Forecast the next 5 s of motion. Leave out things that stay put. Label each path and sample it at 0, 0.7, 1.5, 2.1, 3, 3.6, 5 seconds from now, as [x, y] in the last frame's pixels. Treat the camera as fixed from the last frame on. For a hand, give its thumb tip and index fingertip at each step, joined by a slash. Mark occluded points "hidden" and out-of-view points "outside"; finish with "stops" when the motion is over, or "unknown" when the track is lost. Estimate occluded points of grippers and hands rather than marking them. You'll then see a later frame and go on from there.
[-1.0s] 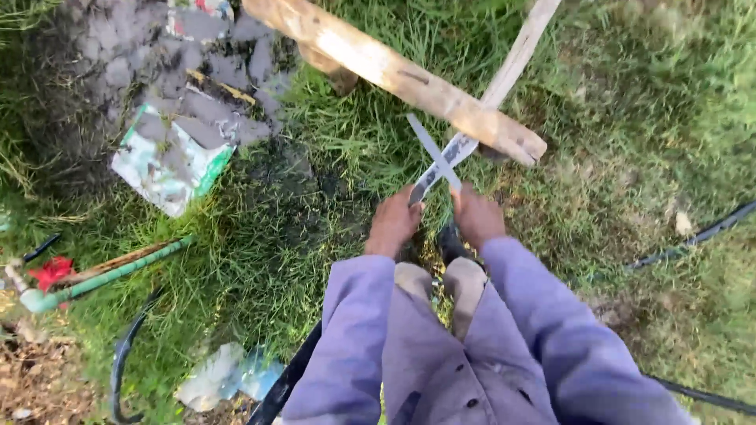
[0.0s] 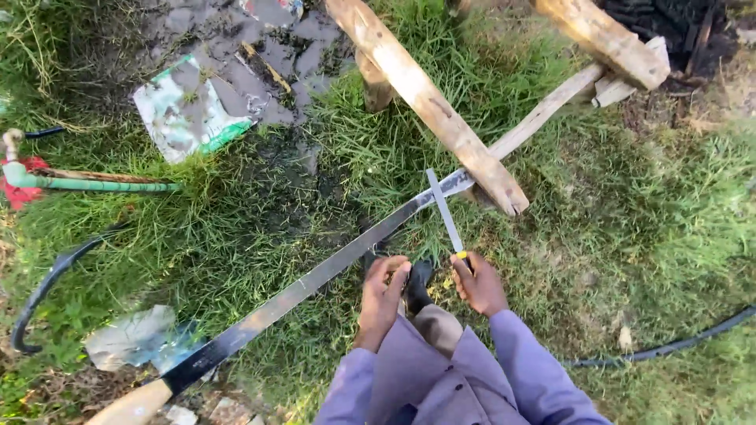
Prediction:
metal file with yellow handle: [446, 216] [440, 225] [435, 190] [440, 231] [432, 182] [434, 188] [432, 195]
left hand: [408, 268]/[406, 260] [383, 216]/[396, 209] [389, 208]/[400, 198] [390, 206]/[401, 198] [391, 208]/[400, 202] [388, 205]/[399, 199] [390, 211]/[401, 202]
right hand: [456, 262]/[454, 267] [449, 262]/[453, 271] [437, 234]/[446, 243] [443, 268]/[453, 270] [434, 222]/[442, 233] [437, 228]/[448, 242] [438, 239]/[449, 253]

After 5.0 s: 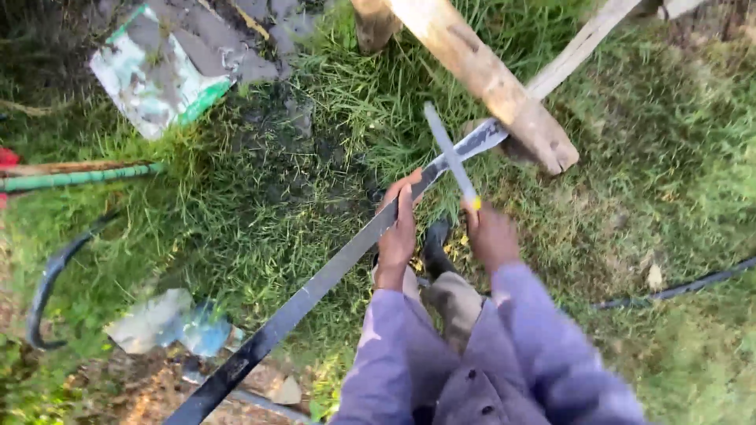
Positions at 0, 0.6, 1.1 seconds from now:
metal file with yellow handle: [452, 158] [457, 195] [460, 149]
right hand: [463, 212]/[476, 224] [465, 244]/[475, 254] [473, 198]/[480, 209]

